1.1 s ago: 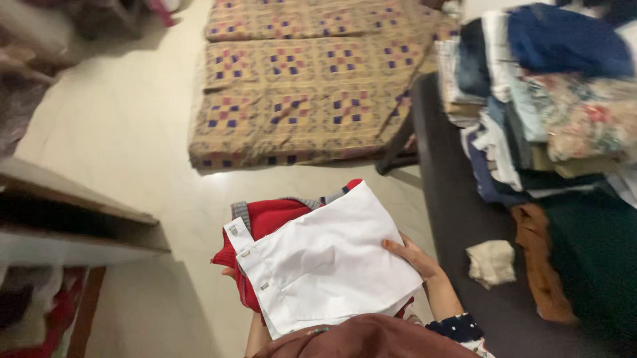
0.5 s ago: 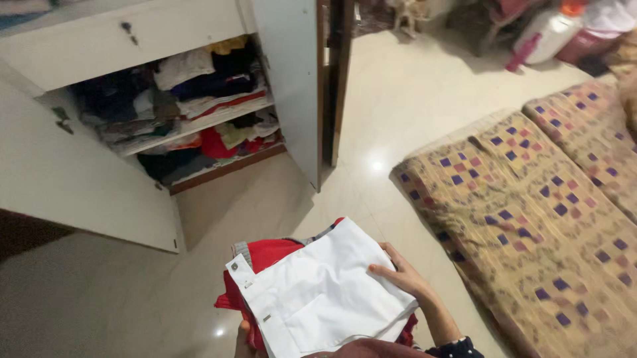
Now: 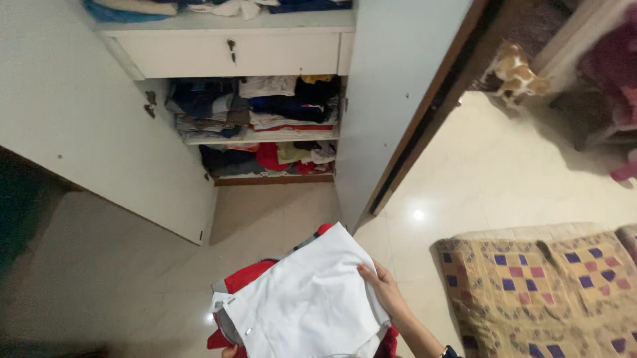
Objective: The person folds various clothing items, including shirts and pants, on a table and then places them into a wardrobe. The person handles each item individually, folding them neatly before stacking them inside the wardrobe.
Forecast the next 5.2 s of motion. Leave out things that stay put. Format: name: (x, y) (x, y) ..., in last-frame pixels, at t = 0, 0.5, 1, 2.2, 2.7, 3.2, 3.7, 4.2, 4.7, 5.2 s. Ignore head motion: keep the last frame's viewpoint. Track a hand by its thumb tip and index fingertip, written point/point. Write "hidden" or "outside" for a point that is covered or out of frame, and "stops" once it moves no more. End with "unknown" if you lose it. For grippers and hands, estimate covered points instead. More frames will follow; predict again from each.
stack of folded white and red clothes: (307, 296) (276, 189) outside outside outside outside outside outside outside hidden
left hand: (257, 304)/(267, 288) (242, 205)/(245, 197) outside/(149, 13) outside outside outside outside outside outside (336, 77)/(374, 94)
right hand: (361, 268)/(356, 261) (314, 167)/(322, 161) outside outside outside outside outside outside outside (349, 136)/(379, 143)

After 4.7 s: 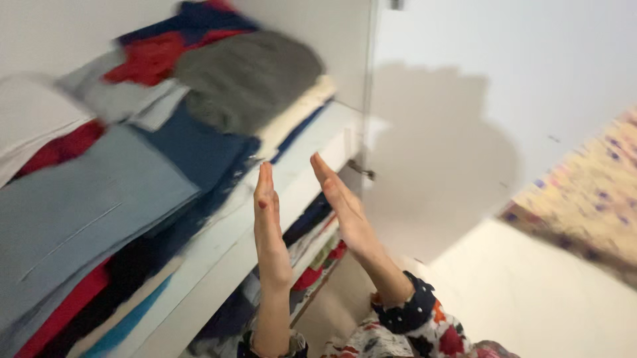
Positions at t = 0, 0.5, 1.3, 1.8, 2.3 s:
left hand: (260, 203)/(261, 167) (572, 288)/(560, 247) outside outside outside
right hand: (330, 183)/(319, 159) (635, 324)/(611, 282) outside outside unknown

